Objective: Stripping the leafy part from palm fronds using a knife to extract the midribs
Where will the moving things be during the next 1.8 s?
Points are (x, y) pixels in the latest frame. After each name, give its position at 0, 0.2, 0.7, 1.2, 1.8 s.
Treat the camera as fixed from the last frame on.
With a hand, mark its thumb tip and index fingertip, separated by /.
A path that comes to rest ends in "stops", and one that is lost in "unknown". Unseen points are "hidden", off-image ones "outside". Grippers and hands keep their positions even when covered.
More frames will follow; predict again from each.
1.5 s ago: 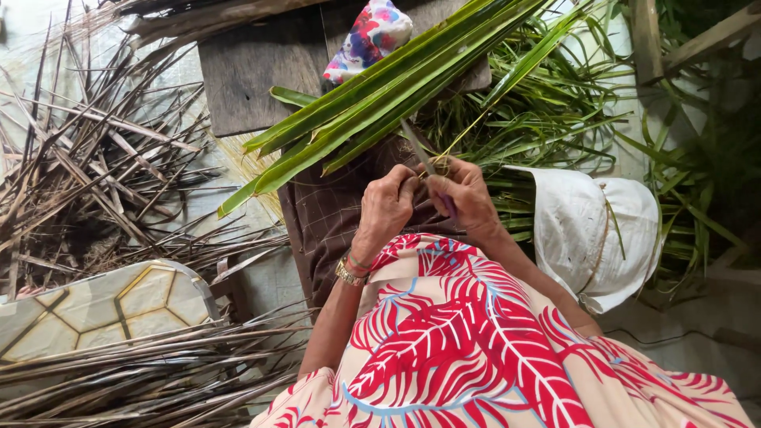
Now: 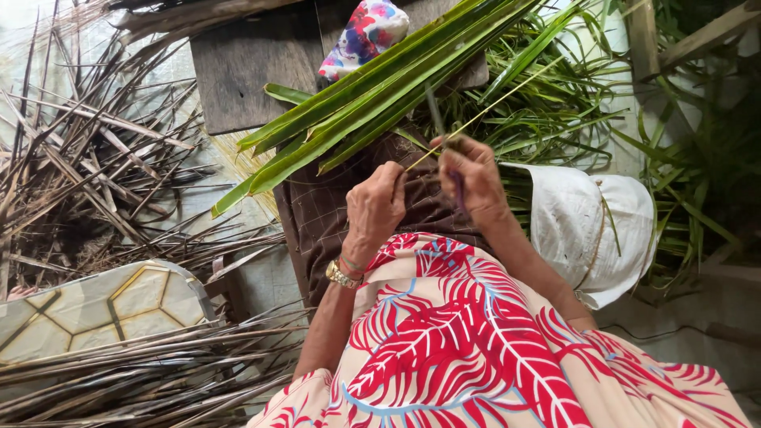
small knife with purple handle: (444, 140) (482, 136) (491, 139) (456, 148) (427, 166)
thin yellow-green palm midrib: (478, 118) (469, 129) (463, 134) (444, 153) (461, 143)
left hand: (403, 178)/(402, 180) (390, 187)/(389, 188) (371, 190)/(371, 186) (407, 182)/(408, 181) (414, 179)/(415, 183)
right hand: (443, 153)/(436, 143) (480, 127)/(471, 118) (488, 127)/(481, 115) (455, 153)/(446, 140) (430, 181)/(424, 170)

